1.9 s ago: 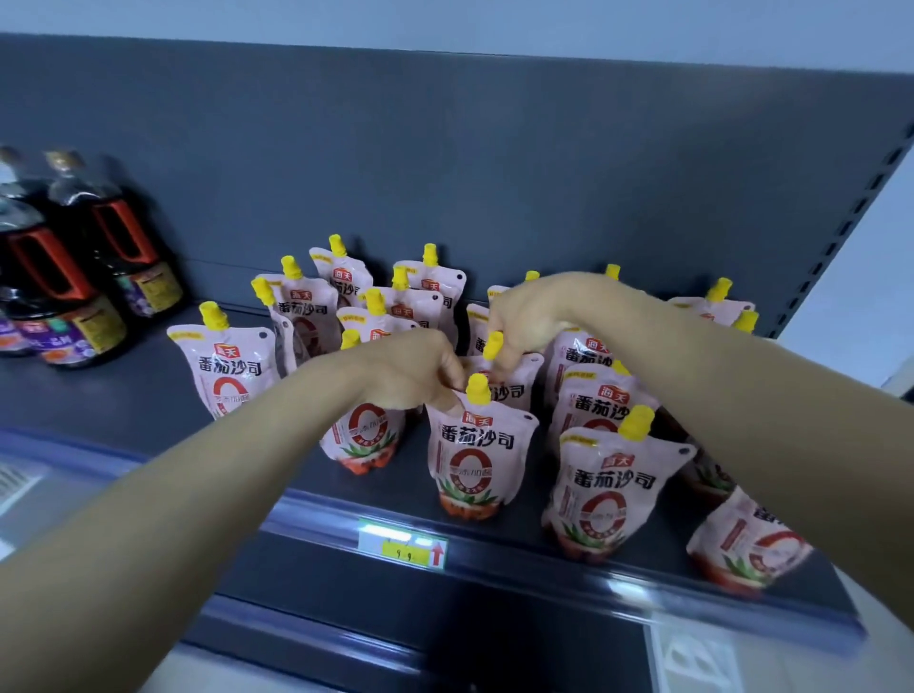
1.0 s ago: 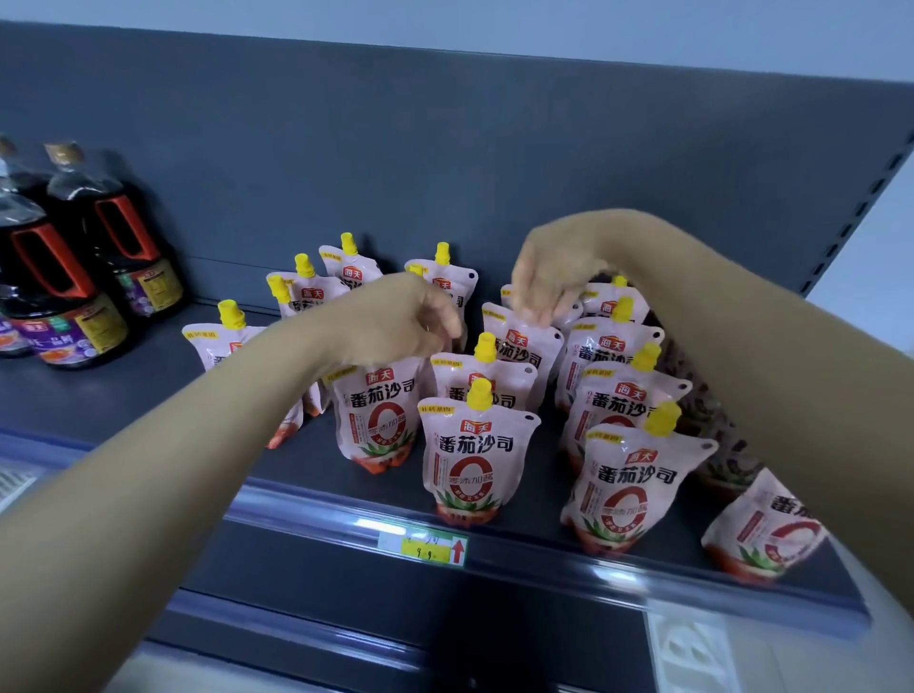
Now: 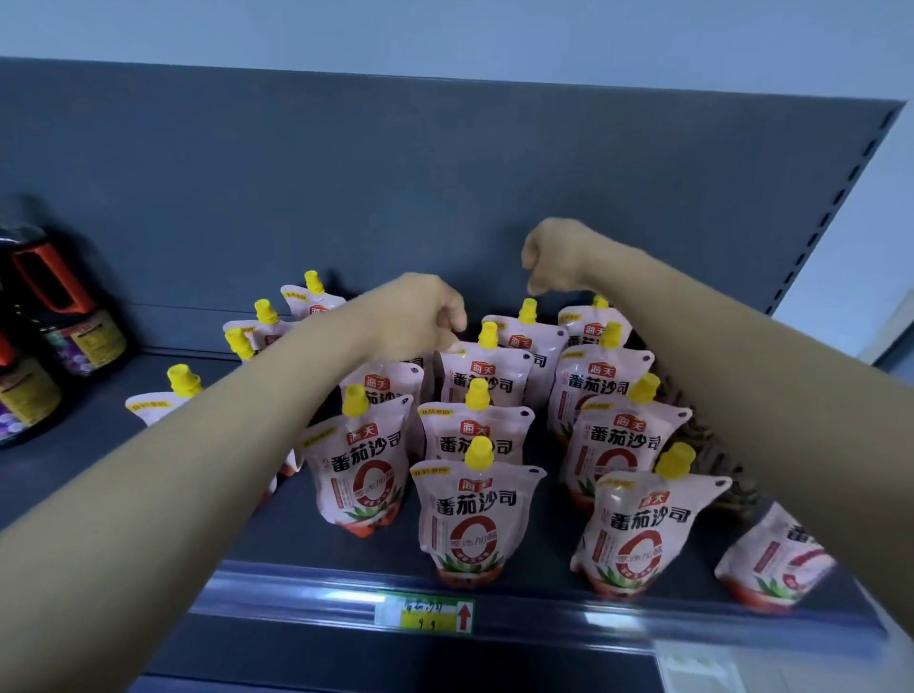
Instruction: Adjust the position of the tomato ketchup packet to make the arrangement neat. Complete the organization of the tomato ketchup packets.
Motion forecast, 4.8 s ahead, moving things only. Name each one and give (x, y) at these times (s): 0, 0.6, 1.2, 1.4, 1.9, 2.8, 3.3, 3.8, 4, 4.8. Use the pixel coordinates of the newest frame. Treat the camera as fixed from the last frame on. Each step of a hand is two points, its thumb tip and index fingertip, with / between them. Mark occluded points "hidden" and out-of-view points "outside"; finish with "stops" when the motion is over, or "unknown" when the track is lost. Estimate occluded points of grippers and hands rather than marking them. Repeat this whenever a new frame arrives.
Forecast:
pink ketchup pouch with yellow cap: (361, 467) (361, 467) (361, 467) (361, 467) (361, 467) (364, 463) (331, 500) (320, 504) stops
pink ketchup pouch with yellow cap: (386, 389) (386, 389) (386, 389) (386, 389) (386, 389) (371, 384) (343, 398) (280, 412) (323, 409) (336, 409)
pink ketchup pouch with yellow cap: (386, 339) (386, 339) (386, 339) (386, 339) (386, 339) (386, 339) (386, 339) (407, 354) (422, 353) (406, 357)
pink ketchup pouch with yellow cap: (486, 373) (485, 377) (496, 365) (492, 370) (487, 372) (465, 382) stops
pink ketchup pouch with yellow cap: (526, 346) (503, 320) stops
left hand: (460, 342)/(462, 330) (461, 350)/(446, 353) (489, 345)/(464, 338) (478, 351)/(456, 334) (468, 348)/(455, 346) (341, 418)/(332, 402) (297, 466)/(261, 464) (265, 368)/(275, 370) (293, 370)/(296, 363) (332, 384)/(286, 369)
right hand: (531, 284)/(532, 268) (503, 303)/(499, 300) (530, 272)/(528, 276) (547, 278)/(543, 279) (608, 361)/(613, 340) (393, 361)/(399, 348) (359, 372)/(373, 360) (389, 343)/(369, 348) (393, 319)/(403, 294) (369, 323)/(367, 315)

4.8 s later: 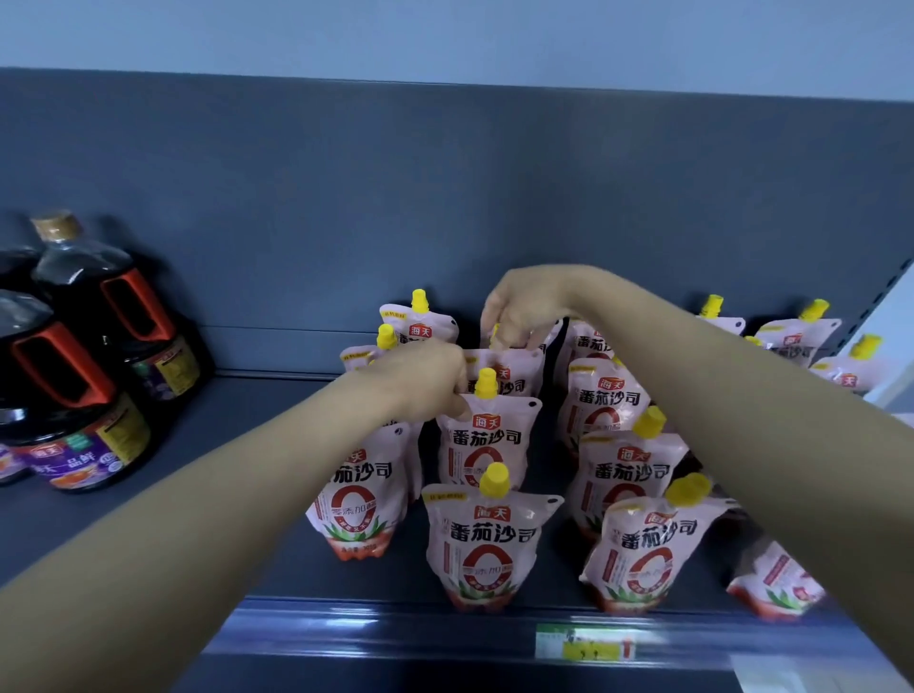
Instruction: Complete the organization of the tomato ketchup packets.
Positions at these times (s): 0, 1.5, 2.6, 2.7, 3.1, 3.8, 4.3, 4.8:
pink ketchup pouch with yellow cap: (357, 496) (357, 496) (357, 496) (357, 496) (349, 505) (327, 529) stops
pink ketchup pouch with yellow cap: (406, 450) (406, 450) (406, 450) (406, 450) (380, 417) (330, 433) stops
pink ketchup pouch with yellow cap: (374, 357) (405, 372) (356, 363) (323, 370) (323, 370) (323, 370) (323, 370) (351, 362)
pink ketchup pouch with yellow cap: (420, 327) (422, 332) (359, 314) stops
pink ketchup pouch with yellow cap: (507, 373) (479, 373) stops
left hand: (466, 411)/(432, 400) (375, 362)/(369, 366) (351, 335)/(339, 336) (351, 373)/(347, 380) (319, 474)/(298, 475) (287, 449)/(290, 457) (317, 410)/(303, 418) (315, 408)/(311, 411)
right hand: (498, 345)/(486, 335) (422, 325)/(431, 313) (359, 322)/(385, 328) (348, 349)/(378, 357) (372, 397)/(382, 394) (330, 402)/(310, 386) (379, 326)/(376, 316) (370, 348)/(376, 339)

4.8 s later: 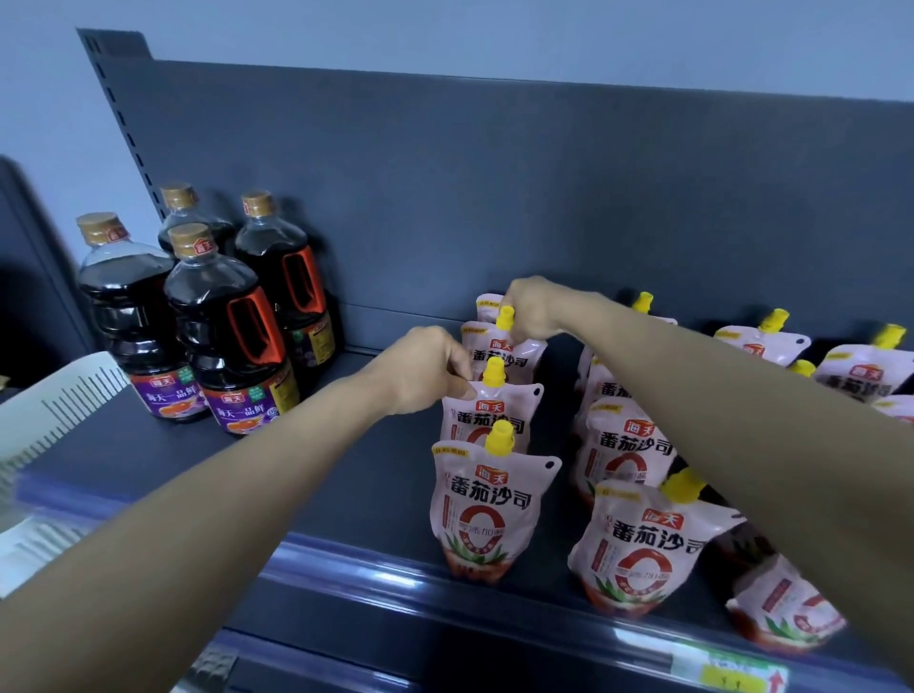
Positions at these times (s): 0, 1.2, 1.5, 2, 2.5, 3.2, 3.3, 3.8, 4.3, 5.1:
pink ketchup pouch with yellow cap: (788, 603) (788, 603) (788, 603) (788, 603) (788, 603) (788, 603) (788, 603) (809, 576) (823, 586) (858, 599)
pink ketchup pouch with yellow cap: (794, 498) (794, 498) (794, 498) (794, 498) (794, 498) (794, 498) (794, 498) (844, 493) (813, 479) (814, 479)
left hand: (471, 392)/(468, 394) (471, 331)/(474, 337) (475, 324)/(473, 324) (473, 463)/(475, 457) (491, 423)/(498, 421) (639, 499)/(640, 519) (644, 501)/(636, 516) (869, 553)/(849, 522) (842, 552)/(848, 571) (840, 551)/(848, 574)
right hand: (514, 341)/(522, 333) (504, 295)/(504, 296) (510, 283)/(512, 275) (539, 349)/(522, 356) (639, 365)/(628, 359) (669, 419)/(677, 418) (675, 425)/(676, 421) (829, 435)/(810, 436) (832, 476)/(858, 484) outside

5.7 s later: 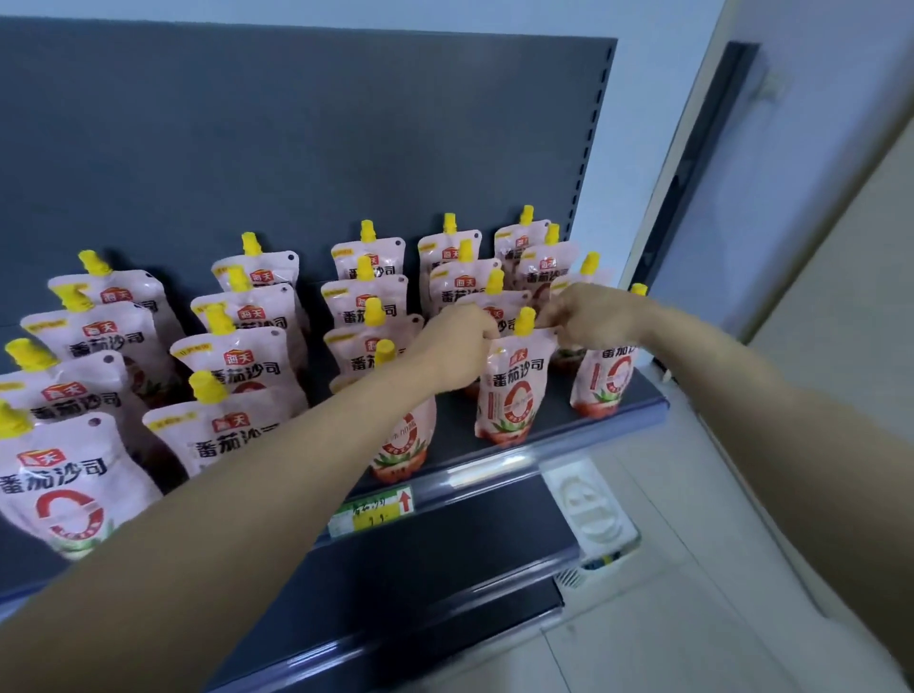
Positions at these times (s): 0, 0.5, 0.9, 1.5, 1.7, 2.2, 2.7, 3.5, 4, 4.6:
pink ketchup pouch with yellow cap: (493, 313) (493, 313) (498, 313) (525, 311) stops
pink ketchup pouch with yellow cap: (608, 369) (608, 369) (608, 369) (625, 355) (619, 355) (615, 357) stops
pink ketchup pouch with yellow cap: (576, 290) (582, 310) (582, 310) (596, 293) (586, 294) (579, 299) stops
left hand: (474, 341)/(476, 361) (486, 347)/(487, 344) (485, 352)/(489, 344) (612, 313)/(600, 318) (602, 323)/(586, 336) (574, 264)/(574, 262) (568, 282)/(560, 286) (608, 258)/(593, 263) (609, 326)/(617, 324) (523, 313)/(515, 297)
right hand: (563, 334)/(539, 343) (528, 282)/(523, 286) (518, 295)/(538, 299) (606, 275)/(598, 282) (605, 278)/(610, 290) (621, 243)/(598, 245) (573, 247)/(586, 257) (610, 243)/(612, 255) (640, 316)/(633, 319) (576, 295)/(562, 301)

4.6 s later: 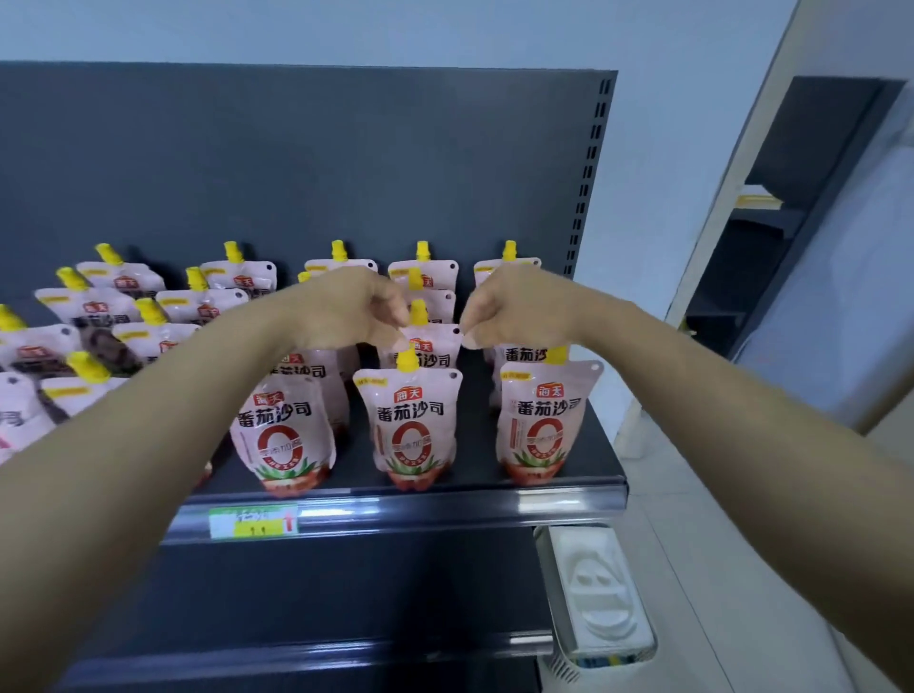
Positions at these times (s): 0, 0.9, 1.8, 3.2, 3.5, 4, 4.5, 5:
pink ketchup pouch with yellow cap: (281, 432) (281, 432) (248, 426) (279, 430) stops
pink ketchup pouch with yellow cap: (410, 423) (420, 422) (441, 445) stops
pink ketchup pouch with yellow cap: (423, 347) (401, 345) stops
pink ketchup pouch with yellow cap: (424, 304) (424, 304) (424, 304) (392, 308) (393, 307) (386, 305) stops
left hand: (406, 346)/(409, 328) (370, 378)/(388, 371) (220, 387)/(221, 390) (289, 306)/(275, 307) (287, 307)/(272, 305) (166, 261)/(187, 257) (38, 301)/(55, 285) (61, 306)/(56, 307)
right hand: (474, 336)/(464, 341) (448, 378)/(460, 390) (306, 375)/(309, 377) (420, 295)/(421, 286) (422, 294)/(409, 289) (275, 251)/(269, 254) (169, 305)/(167, 296) (188, 265)/(195, 260)

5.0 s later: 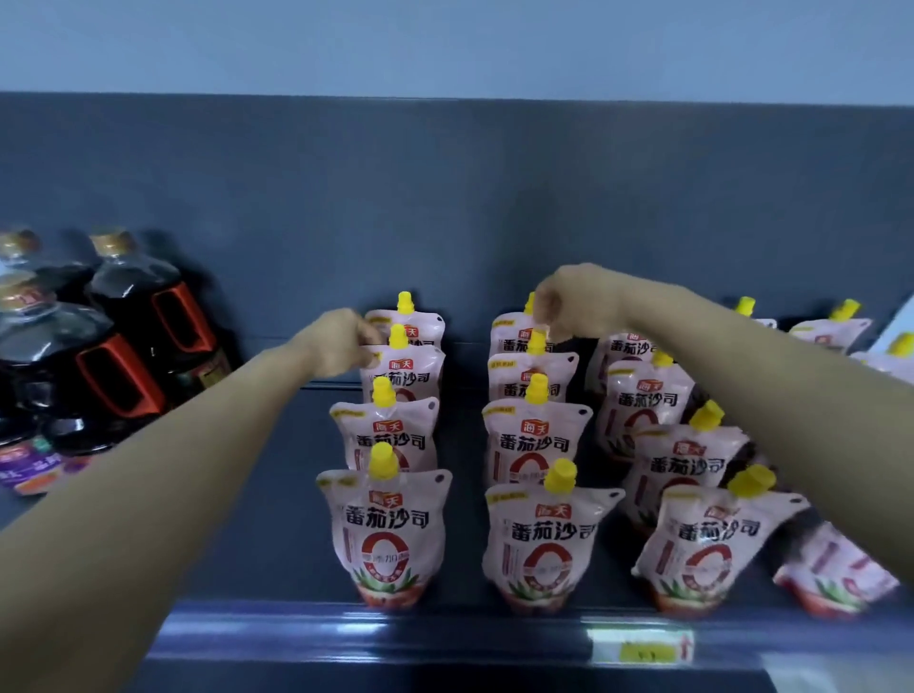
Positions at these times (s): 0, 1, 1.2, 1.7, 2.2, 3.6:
pink ketchup pouch with yellow cap: (386, 534) (386, 534) (386, 534) (386, 534) (386, 532) (414, 587)
pink ketchup pouch with yellow cap: (534, 440) (534, 440) (535, 433) (532, 419) stops
left hand: (373, 364)/(374, 366) (379, 426)/(386, 419) (369, 417)/(369, 423) (367, 398)/(367, 392) (362, 496)/(367, 479) (572, 490)/(593, 485)
right hand: (551, 331)/(539, 322) (510, 404)/(507, 397) (517, 388)/(519, 396) (515, 365)/(513, 360) (551, 518)/(521, 492) (752, 494)/(741, 495)

